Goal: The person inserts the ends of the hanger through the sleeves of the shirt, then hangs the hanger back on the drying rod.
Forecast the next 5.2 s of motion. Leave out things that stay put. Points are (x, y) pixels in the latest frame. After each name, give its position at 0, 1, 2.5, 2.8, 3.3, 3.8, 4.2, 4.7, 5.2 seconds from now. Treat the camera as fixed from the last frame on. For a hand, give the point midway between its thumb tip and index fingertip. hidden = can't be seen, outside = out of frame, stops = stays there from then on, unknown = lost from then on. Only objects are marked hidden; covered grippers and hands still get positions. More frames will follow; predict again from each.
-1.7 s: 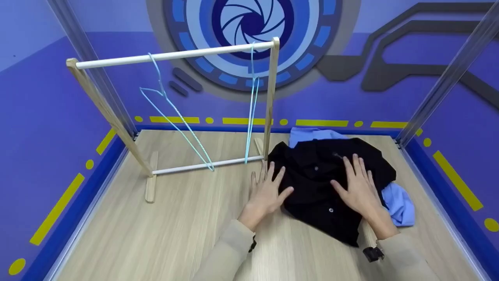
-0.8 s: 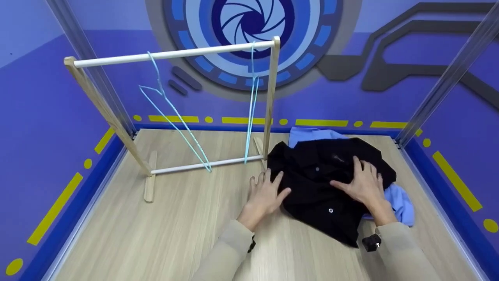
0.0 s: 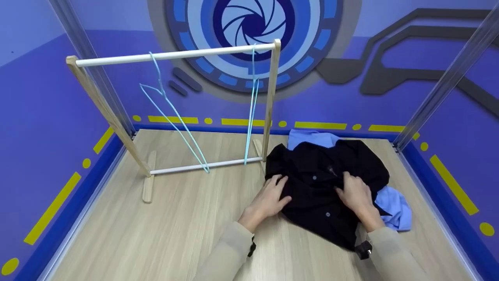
black button-up shirt: (323, 189) (316, 192) (316, 193) (315, 194) (309, 195) (295, 203) stops
left hand: (291, 188) (272, 190) (271, 192) (268, 193) (258, 188) (244, 196) (252, 185) (272, 180) (269, 184)
right hand: (342, 183) (328, 184) (333, 190) (333, 189) (327, 187) (311, 192) (308, 195) (317, 189) (319, 199)

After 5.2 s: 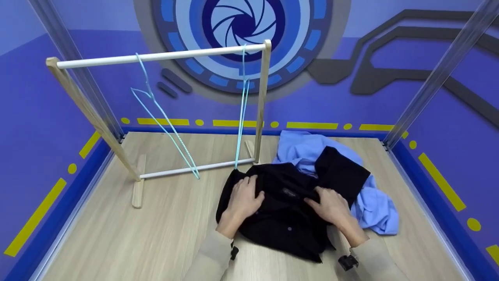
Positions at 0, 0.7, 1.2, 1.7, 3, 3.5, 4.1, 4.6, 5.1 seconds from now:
black button-up shirt: (287, 207) (283, 208) (279, 211) (275, 216) stops
left hand: (262, 185) (259, 185) (259, 184) (258, 193) (256, 192) (255, 194) (253, 192) stops
right hand: (312, 200) (300, 200) (293, 207) (292, 205) (315, 187) (304, 196) (299, 196) (308, 193) (308, 216)

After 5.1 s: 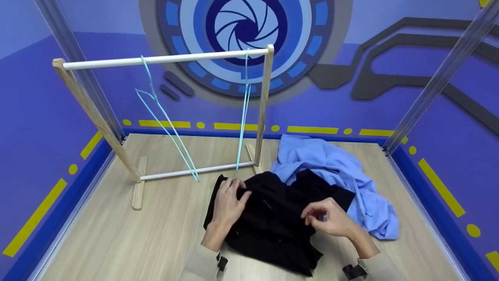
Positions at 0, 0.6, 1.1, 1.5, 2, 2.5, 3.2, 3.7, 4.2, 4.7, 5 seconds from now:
left hand: (251, 192) (249, 188) (249, 186) (248, 185) (253, 189) (256, 192) (255, 201) (248, 189) (245, 188) (243, 185) (243, 184)
right hand: (309, 219) (299, 224) (291, 225) (295, 221) (308, 198) (314, 193) (320, 184) (318, 183) (314, 182) (311, 183) (307, 187)

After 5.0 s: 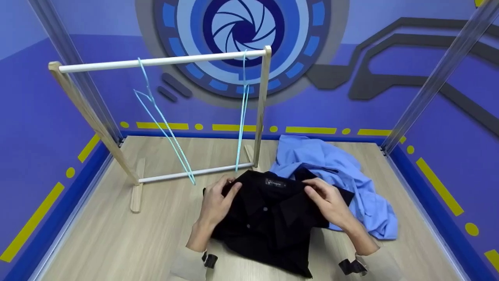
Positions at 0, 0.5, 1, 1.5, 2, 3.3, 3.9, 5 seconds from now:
left hand: (242, 185) (242, 186) (240, 185) (240, 183) (239, 183) (241, 183) (234, 185) (174, 173)

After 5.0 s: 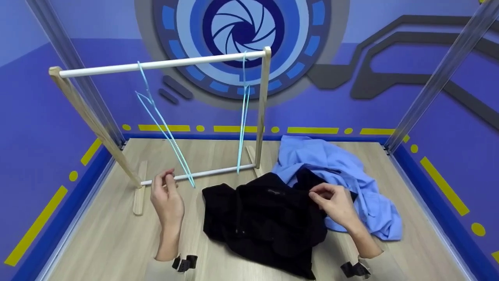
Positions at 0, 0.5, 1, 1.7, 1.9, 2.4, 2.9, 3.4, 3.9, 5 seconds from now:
light blue wire hanger: (165, 131) (165, 131) (165, 130) (170, 125) (169, 124) (171, 121) (183, 120) (181, 124) (187, 130) (196, 146)
left hand: (175, 175) (184, 164) (195, 158) (188, 162) (184, 162) (174, 164) (170, 165) (164, 170) (163, 175) (163, 185)

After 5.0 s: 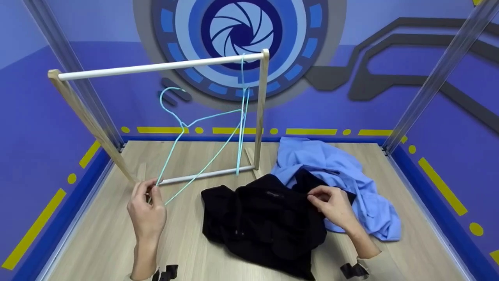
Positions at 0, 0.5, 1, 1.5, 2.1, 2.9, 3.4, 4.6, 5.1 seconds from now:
light blue wire hanger: (195, 148) (195, 154) (196, 163) (201, 173) (208, 183) (221, 196) (227, 201) (251, 208) (261, 207)
left hand: (162, 187) (158, 191) (156, 196) (157, 202) (163, 207) (173, 210) (181, 212) (208, 213) (219, 211)
right hand: (310, 199) (310, 198) (310, 198) (311, 196) (312, 193) (311, 187) (308, 184) (299, 188) (296, 189)

